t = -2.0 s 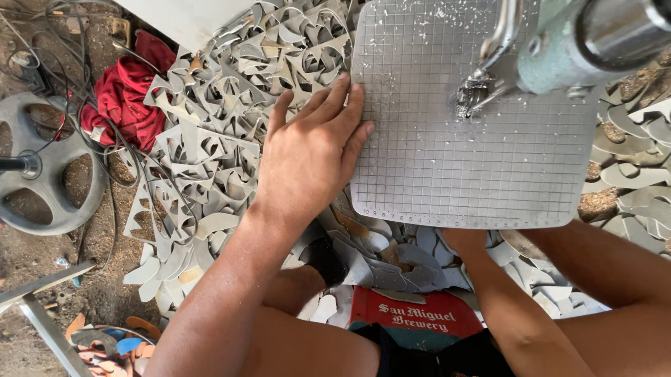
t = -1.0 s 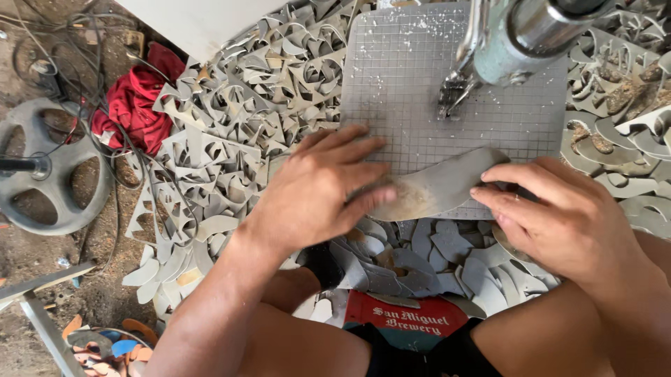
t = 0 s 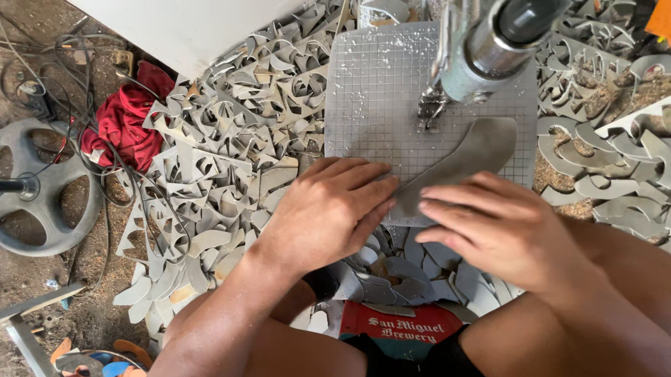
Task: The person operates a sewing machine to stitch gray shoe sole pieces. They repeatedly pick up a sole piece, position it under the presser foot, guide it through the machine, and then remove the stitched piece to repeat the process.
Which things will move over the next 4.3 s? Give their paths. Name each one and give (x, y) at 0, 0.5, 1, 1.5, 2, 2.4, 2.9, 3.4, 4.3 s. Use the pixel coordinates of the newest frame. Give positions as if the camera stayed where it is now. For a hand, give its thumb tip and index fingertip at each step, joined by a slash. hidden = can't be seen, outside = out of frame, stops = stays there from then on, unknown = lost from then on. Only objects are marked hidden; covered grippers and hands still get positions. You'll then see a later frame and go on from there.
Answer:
curved gray sole piece: (461, 168) (447, 152) (444, 146) (439, 143) (436, 139) (439, 137) (435, 134) (432, 136) (437, 141)
left hand: (391, 208)/(391, 181) (402, 188)/(400, 159) (398, 182)/(399, 150) (394, 171)/(397, 144) (385, 160)/(392, 134) (383, 151)/(392, 124) (380, 133)/(386, 105) (381, 113)/(378, 87) (419, 191)/(400, 141)
right hand: (433, 232)/(434, 205) (494, 172)/(490, 141) (497, 154)/(487, 127) (488, 154)/(484, 124) (469, 161)/(480, 129) (465, 162)/(482, 131) (448, 167)/(479, 141) (431, 167)/(469, 140) (497, 178)/(481, 158)

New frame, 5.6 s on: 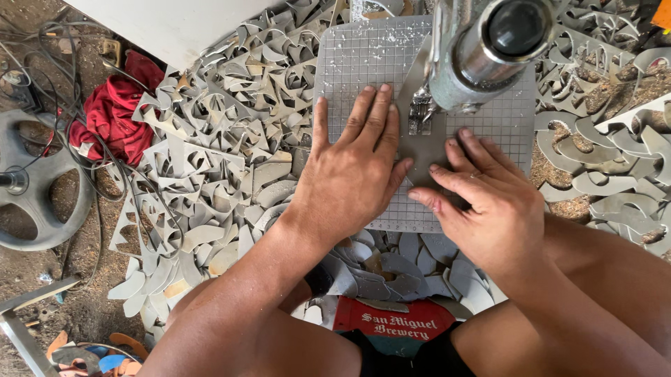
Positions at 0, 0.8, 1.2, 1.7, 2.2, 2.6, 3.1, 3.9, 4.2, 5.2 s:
curved gray sole piece: (421, 134) (418, 124) (417, 119) (421, 107) (422, 102) (423, 94) (422, 85) (426, 75) (426, 70) hidden
left hand: (407, 162)/(389, 110) (394, 139)/(395, 91) (393, 126)/(397, 79) (424, 176)/(400, 134) (411, 167)/(401, 122) (406, 154)/(404, 110) (404, 142)/(407, 97) (402, 128)/(409, 82) (401, 111)/(405, 70) (336, 140)/(327, 103)
right hand: (418, 193)/(438, 171) (405, 191)/(422, 164) (406, 192)/(419, 163) (450, 171)/(446, 126) (446, 164)/(446, 123) (445, 159)/(447, 119) (442, 153)/(450, 114) (443, 139)/(448, 104) (453, 131)/(454, 103) (441, 236)/(450, 214)

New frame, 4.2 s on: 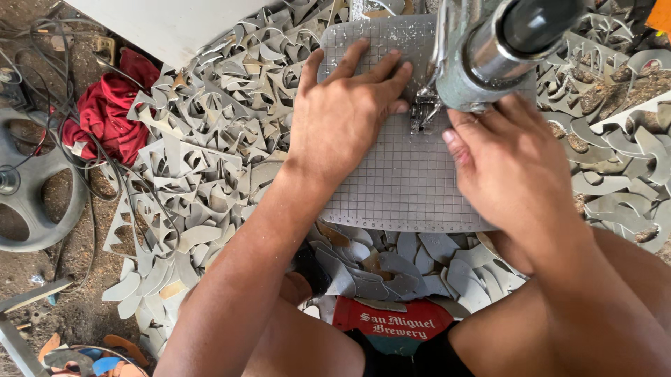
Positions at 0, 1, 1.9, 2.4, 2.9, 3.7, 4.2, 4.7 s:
curved gray sole piece: hidden hidden (432, 228) (423, 184) (470, 178) (447, 155) (440, 149) (433, 145)
left hand: (402, 111)/(407, 69) (336, 139)/(327, 102) (332, 143)/(329, 112) (370, 197)/(379, 156) (378, 202)/(384, 174) (391, 194)/(392, 159) (390, 184)/(390, 152) (385, 174)/(388, 145)
right hand: (454, 131)/(455, 102) (439, 237)/(449, 215) (450, 274)/(461, 239) (462, 214)/(473, 182) (433, 236)/(425, 223) (488, 169)/(482, 142) (480, 162)/(476, 130) (464, 166)/(473, 129)

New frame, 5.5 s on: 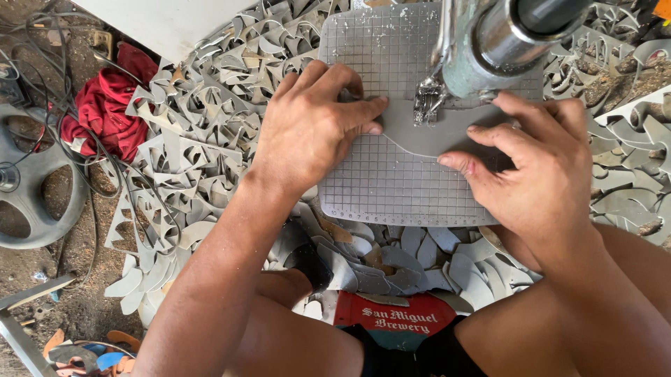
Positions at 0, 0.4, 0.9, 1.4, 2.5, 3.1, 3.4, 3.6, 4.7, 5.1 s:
curved gray sole piece: (436, 130) (432, 128) (426, 130) (434, 133) (425, 127) (425, 118) (425, 115) (424, 111) (429, 98) (427, 98)
left hand: (376, 131)/(385, 104) (377, 109)/(381, 81) (380, 96)/(371, 73) (416, 185)/(392, 131) (417, 164)/(390, 102) (408, 144)/(395, 86) (403, 135)/(400, 78) (402, 131)/(404, 73) (434, 174)/(398, 126) (424, 168)/(398, 126)
right hand: (443, 164)/(478, 133) (429, 163)/(474, 135) (419, 154)/(468, 128) (494, 175)/(476, 155) (430, 193)/(445, 165) (414, 186)/(436, 161) (408, 184)/(429, 159) (407, 186)/(426, 157) (484, 135)/(492, 91) (535, 94)/(559, 32)

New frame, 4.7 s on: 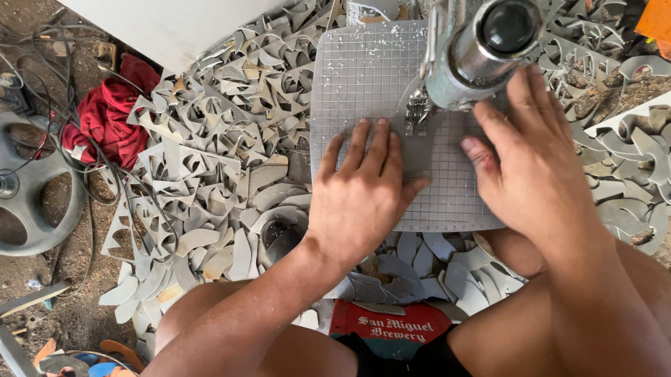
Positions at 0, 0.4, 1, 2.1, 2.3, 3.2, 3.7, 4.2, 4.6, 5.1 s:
curved gray sole piece: (419, 110) (418, 110) (417, 105) (419, 83) (419, 79) (436, 59) (592, 108) hidden hidden hidden
curved gray sole piece: hidden hidden hidden hidden hidden hidden hidden hidden (361, 269) (278, 230)
left hand: (424, 182)/(390, 136) (415, 176)/(390, 136) (405, 166)/(392, 127) (398, 140)/(397, 94) (398, 136)/(397, 90) (389, 94)/(387, 60) (326, 132)/(320, 105) (332, 141)/(324, 110) (331, 141)/(323, 110) (293, 151)/(293, 129)
right hand: (472, 145)/(479, 104) (518, 106)/(538, 50) (441, 145)/(449, 117) (444, 136)/(456, 113) (444, 135)/(456, 111) (470, 112)/(477, 100) (509, 159)/(542, 107) (411, 249)/(430, 209) (376, 267)/(354, 270) (331, 260)/(343, 252)

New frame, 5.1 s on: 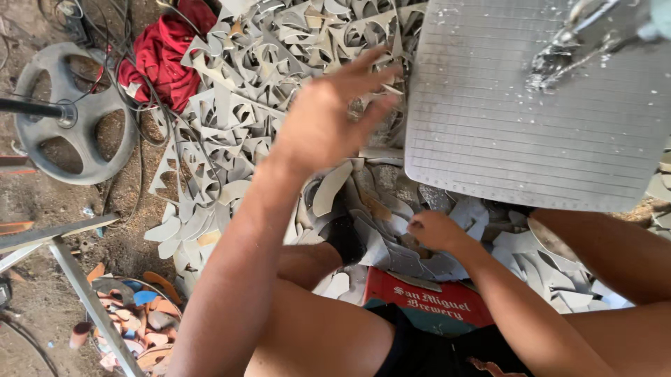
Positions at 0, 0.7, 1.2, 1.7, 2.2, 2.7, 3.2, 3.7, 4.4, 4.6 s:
curved gray sole piece: (332, 188) (362, 214) (520, 148) (523, 116) (527, 104) (534, 102) (546, 97) (559, 87) (560, 82) (549, 87)
left hand: (385, 100)/(386, 75) (355, 216)/(355, 211) (479, 173)/(498, 122) (463, 131)/(481, 97) (471, 118)/(487, 83) (483, 123)/(489, 88) (497, 132)/(494, 96) (514, 136)/(503, 97) (515, 148)/(507, 100) (479, 157)/(491, 118)
right hand: (385, 226)/(396, 220) (425, 252)/(422, 221) (539, 195)/(546, 166) (556, 154)/(553, 134) (554, 143)/(556, 121) (574, 124)/(563, 107) (594, 99)/(580, 84) (603, 77)/(608, 50) (625, 48)/(637, 33) (561, 115)/(577, 91)

